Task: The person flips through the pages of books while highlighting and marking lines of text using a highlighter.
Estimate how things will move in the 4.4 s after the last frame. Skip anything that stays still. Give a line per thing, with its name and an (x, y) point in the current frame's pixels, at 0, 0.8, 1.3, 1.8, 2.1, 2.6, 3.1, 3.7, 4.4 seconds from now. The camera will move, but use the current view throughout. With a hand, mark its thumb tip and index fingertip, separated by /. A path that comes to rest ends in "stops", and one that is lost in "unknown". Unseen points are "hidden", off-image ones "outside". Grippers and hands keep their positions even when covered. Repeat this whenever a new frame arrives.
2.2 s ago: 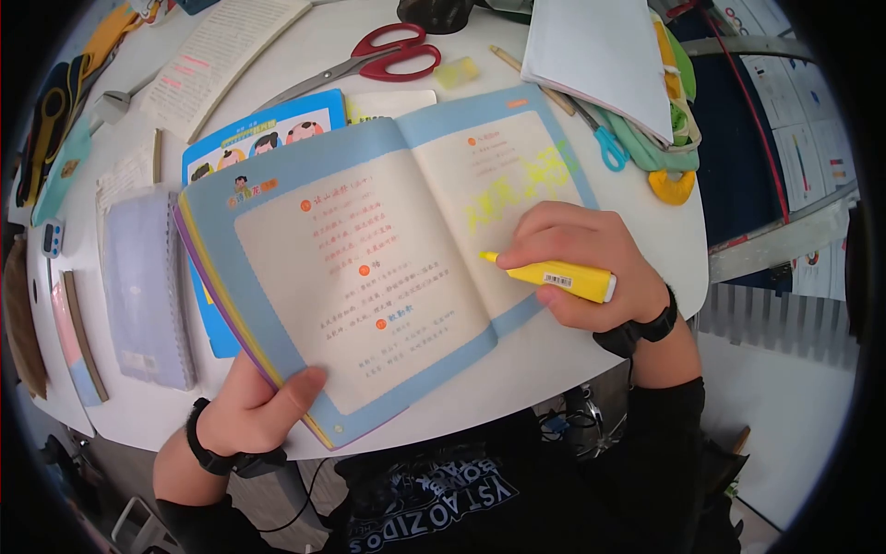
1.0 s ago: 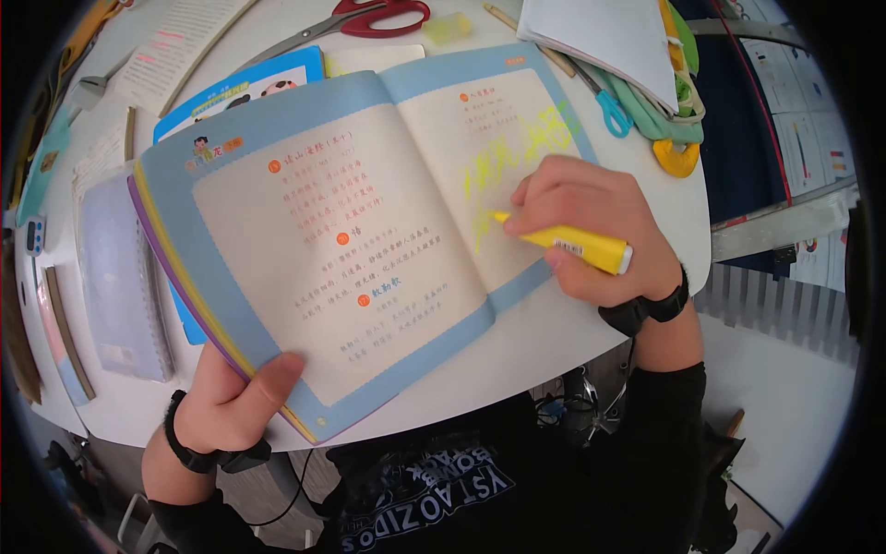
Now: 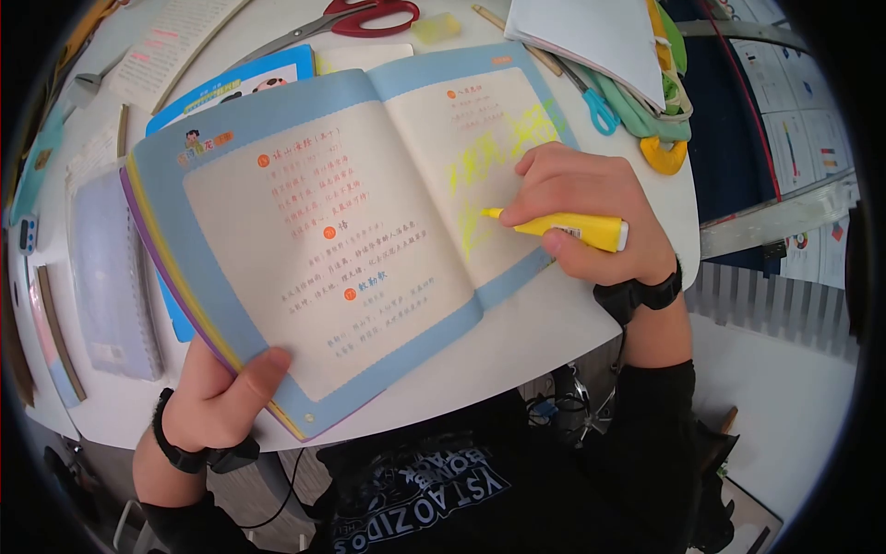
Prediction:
yellow highlighter: (565, 227) (569, 206) (577, 208) (585, 183) (582, 192) (592, 206) (595, 195) (599, 176) (605, 171)
left hand: (275, 363)/(289, 294) (272, 365)/(283, 294) (273, 365)/(282, 295) (271, 362)/(281, 298) (271, 365)/(283, 303) (269, 365)/(277, 298) (263, 362)/(267, 299) (259, 357)/(258, 293) (261, 364)/(259, 296)
right hand: (555, 236)/(524, 218) (557, 213)/(532, 193) (566, 215)/(543, 201) (569, 189)/(549, 172) (569, 198)/(549, 186) (577, 212)/(556, 194) (580, 206)/(561, 192) (586, 177)/(568, 168) (589, 174)/(573, 167)

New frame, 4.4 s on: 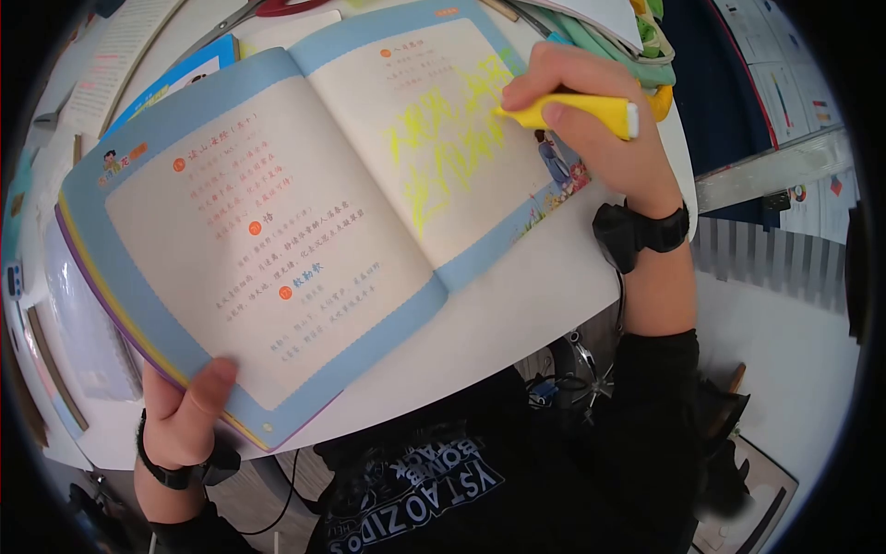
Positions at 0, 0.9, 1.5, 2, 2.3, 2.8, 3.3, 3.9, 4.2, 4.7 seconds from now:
yellow highlighter: (574, 114) (593, 84) (602, 109) (599, 108) (599, 108) (605, 98) (604, 105) (606, 97) (609, 99) (615, 92)
right hand: (554, 118)/(535, 113) (571, 89)/(549, 76) (554, 122)/(549, 108) (553, 118)/(546, 109) (556, 112)/(552, 102) (565, 106)/(564, 98) (563, 111)/(561, 105) (567, 97)/(565, 93) (568, 101)/(569, 96) (571, 95)/(578, 96)

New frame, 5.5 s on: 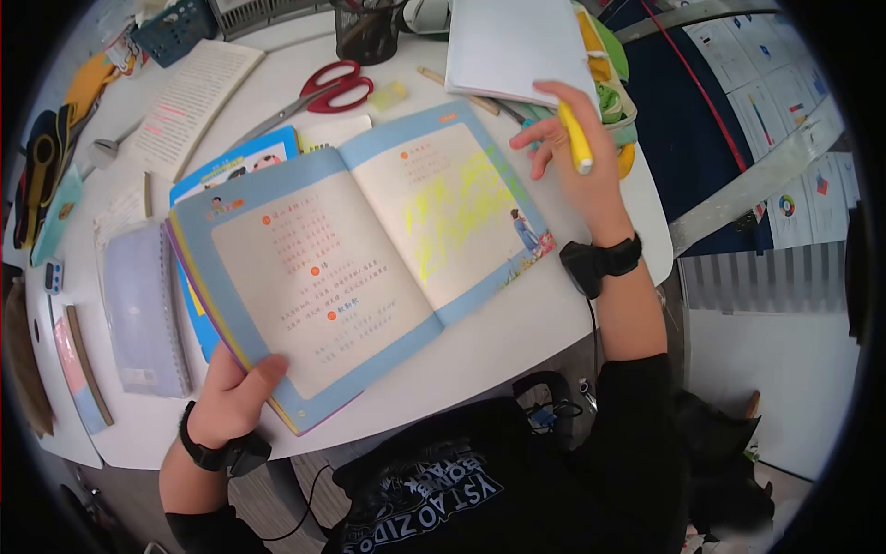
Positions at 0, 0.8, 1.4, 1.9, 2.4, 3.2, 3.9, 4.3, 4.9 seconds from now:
yellow highlighter: (574, 136) (595, 153) (447, 349) (471, 266) (444, 273) (492, 166) (486, 238) stops
left hand: (276, 364)/(281, 311) (275, 357)/(285, 307) (280, 343)/(304, 310) (307, 352)/(324, 321) (306, 355)/(322, 322) (305, 358)/(319, 323) (306, 364)/(319, 328) (305, 362)/(319, 323) (308, 363)/(321, 335)
right hand: (545, 122)/(534, 105) (541, 163)/(557, 145) (429, 389)/(419, 371) (462, 275)/(449, 243) (442, 299)/(402, 264) (473, 167)/(454, 157) (446, 251)/(439, 236) stops

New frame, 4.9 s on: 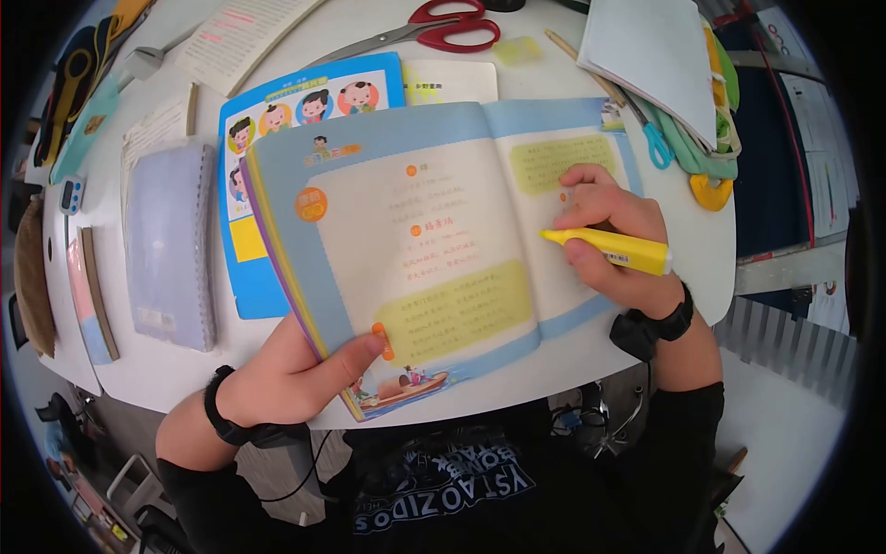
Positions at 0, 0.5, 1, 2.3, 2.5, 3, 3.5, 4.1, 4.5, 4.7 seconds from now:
yellow highlighter: (615, 248) (613, 248) (612, 246) (618, 242) (634, 214) (624, 217) (620, 222) (638, 208) (629, 211) (638, 209)
right hand: (564, 245)/(567, 228) (564, 244)/(567, 233) (564, 234)/(571, 223) (577, 229)/(582, 228) (592, 210)/(594, 206) (585, 221)/(582, 203) (582, 218)/(582, 210) (592, 200)/(598, 196) (586, 207)/(592, 204) (592, 212)/(595, 204)

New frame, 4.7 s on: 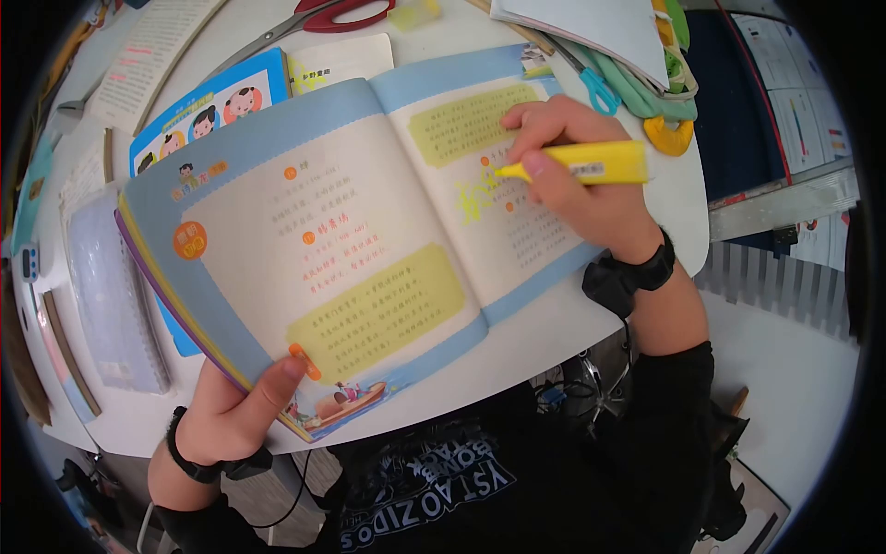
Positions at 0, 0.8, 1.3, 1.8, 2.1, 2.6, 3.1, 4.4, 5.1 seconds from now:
yellow highlighter: (579, 165) (604, 140) (582, 182) (570, 172) (577, 160) (580, 167) (590, 152) (593, 127) (596, 130)
left hand: (295, 376)/(305, 325) (291, 369)/(307, 328) (269, 370)/(280, 320) (267, 365)/(279, 313) (268, 367)/(278, 316) (270, 375)/(273, 315) (266, 367)/(272, 317) (276, 370)/(292, 318) (274, 369)/(286, 314)
right hand: (520, 177)/(524, 167) (574, 155)/(558, 125) (538, 186)/(530, 160) (526, 172)/(524, 157) (532, 166)/(534, 153) (537, 167)/(539, 160) (540, 158)/(547, 155) (554, 121)/(545, 102) (551, 121)/(548, 113)

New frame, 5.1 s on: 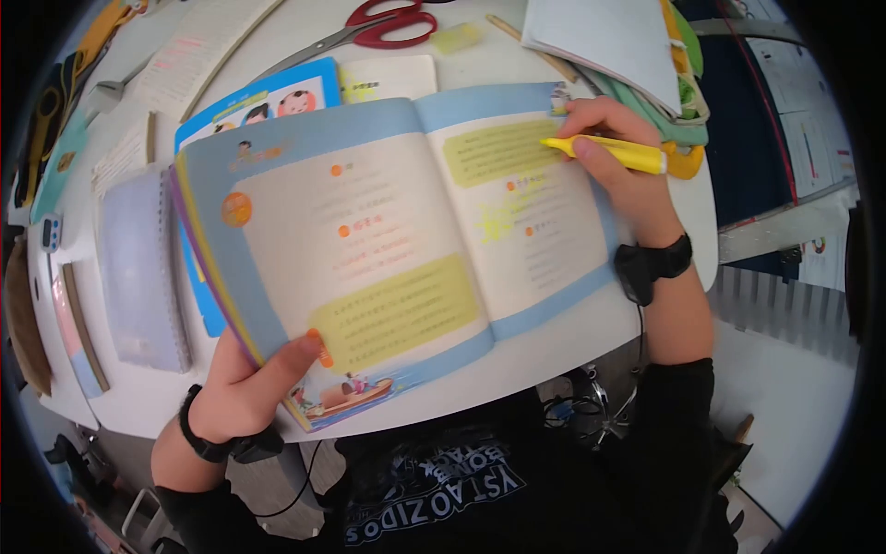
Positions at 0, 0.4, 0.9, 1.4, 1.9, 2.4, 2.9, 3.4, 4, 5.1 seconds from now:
right hand: (573, 143)/(571, 136) (566, 153)/(565, 141) (562, 157)/(564, 145) (565, 159)/(571, 152) (563, 157)/(568, 147) (573, 159)/(576, 152) (575, 161)/(576, 156) (572, 161)/(575, 153) (569, 164)/(575, 157) (577, 153)/(579, 147)

